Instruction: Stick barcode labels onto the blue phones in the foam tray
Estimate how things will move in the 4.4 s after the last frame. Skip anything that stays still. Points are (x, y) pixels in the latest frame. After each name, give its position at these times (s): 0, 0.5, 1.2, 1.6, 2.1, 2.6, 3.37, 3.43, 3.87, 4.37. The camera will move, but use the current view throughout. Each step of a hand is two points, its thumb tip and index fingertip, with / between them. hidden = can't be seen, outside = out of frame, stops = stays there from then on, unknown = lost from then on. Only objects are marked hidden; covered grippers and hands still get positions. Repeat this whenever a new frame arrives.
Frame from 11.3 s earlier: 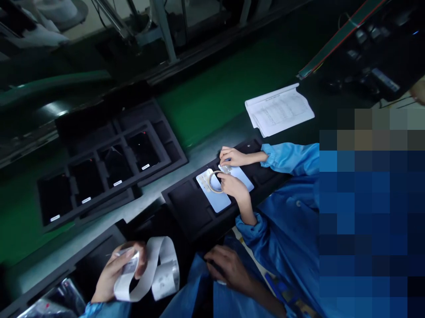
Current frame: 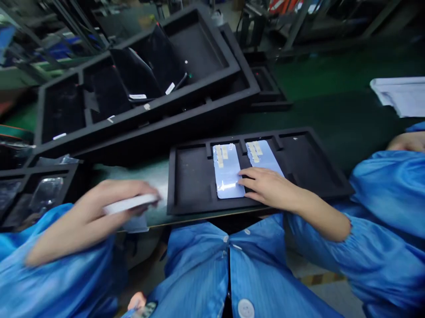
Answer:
white label backing strip: (131, 206) (165, 196) (179, 192) (184, 171) (197, 183) (175, 199) (194, 183) (194, 182) (182, 176) (155, 192)
clear protective film: (228, 170) (228, 170) (228, 170) (227, 164) (228, 165) (229, 160) (226, 153) stops
left hand: (139, 213)/(155, 206) (203, 170)/(201, 171) (200, 178)/(205, 179) (204, 154)/(213, 156) (222, 180)/(226, 178) (223, 149)/(223, 149) (219, 141)/(218, 142) (219, 141)/(218, 141) (203, 148)/(202, 148) (176, 194)/(178, 183)
right hand: (247, 192)/(239, 184) (222, 197)/(225, 187) (222, 193)/(222, 195) (223, 196)/(220, 198) (235, 176)/(237, 179) (237, 165)/(239, 169) (233, 141)/(226, 134) (232, 141)/(226, 134) (231, 139)/(227, 136) (234, 134)/(231, 132)

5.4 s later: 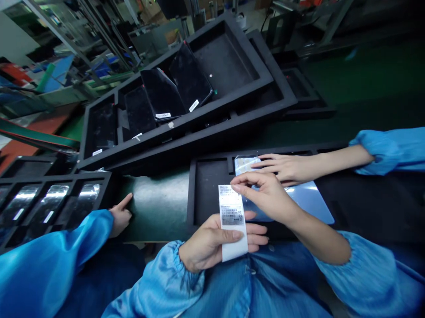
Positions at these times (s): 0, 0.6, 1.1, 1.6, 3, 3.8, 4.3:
white label backing strip: (232, 223) (241, 225) (243, 225) (239, 226) (235, 233) (237, 236) (236, 231)
barcode label: (232, 215) (240, 215) (240, 215) (239, 226) (234, 235) (237, 233) (236, 231)
left hand: (244, 237)/(255, 215) (252, 234)/(262, 217) (253, 232)/(261, 220) (255, 240)/(255, 228) (231, 211)/(243, 203) (228, 207)/(245, 207) (230, 207)/(244, 206)
right hand: (233, 185)/(230, 186) (248, 190)/(238, 186) (255, 210)/(244, 202) (248, 218)/(238, 215) (244, 225)/(236, 224) (253, 210)/(241, 213) (243, 219)/(236, 216)

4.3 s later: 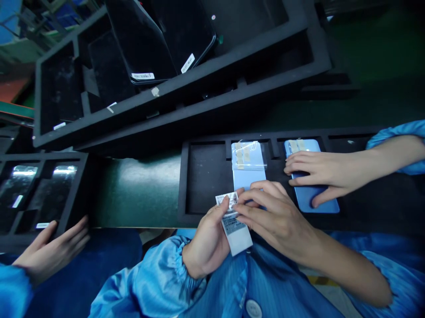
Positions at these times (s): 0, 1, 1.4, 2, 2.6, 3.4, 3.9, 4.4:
white label backing strip: (234, 223) (232, 223) (224, 220) (246, 248) stops
barcode label: (233, 223) (231, 223) (240, 205) (250, 184) stops
left hand: (228, 197)/(244, 197) (227, 194)/(240, 186) (221, 193)/(235, 189) (237, 246)/(258, 229) (240, 244)/(260, 229) (239, 247)/(257, 230) (246, 244)/(248, 231) (245, 245)/(248, 231)
right hand: (243, 212)/(235, 208) (245, 227)/(238, 218) unknown

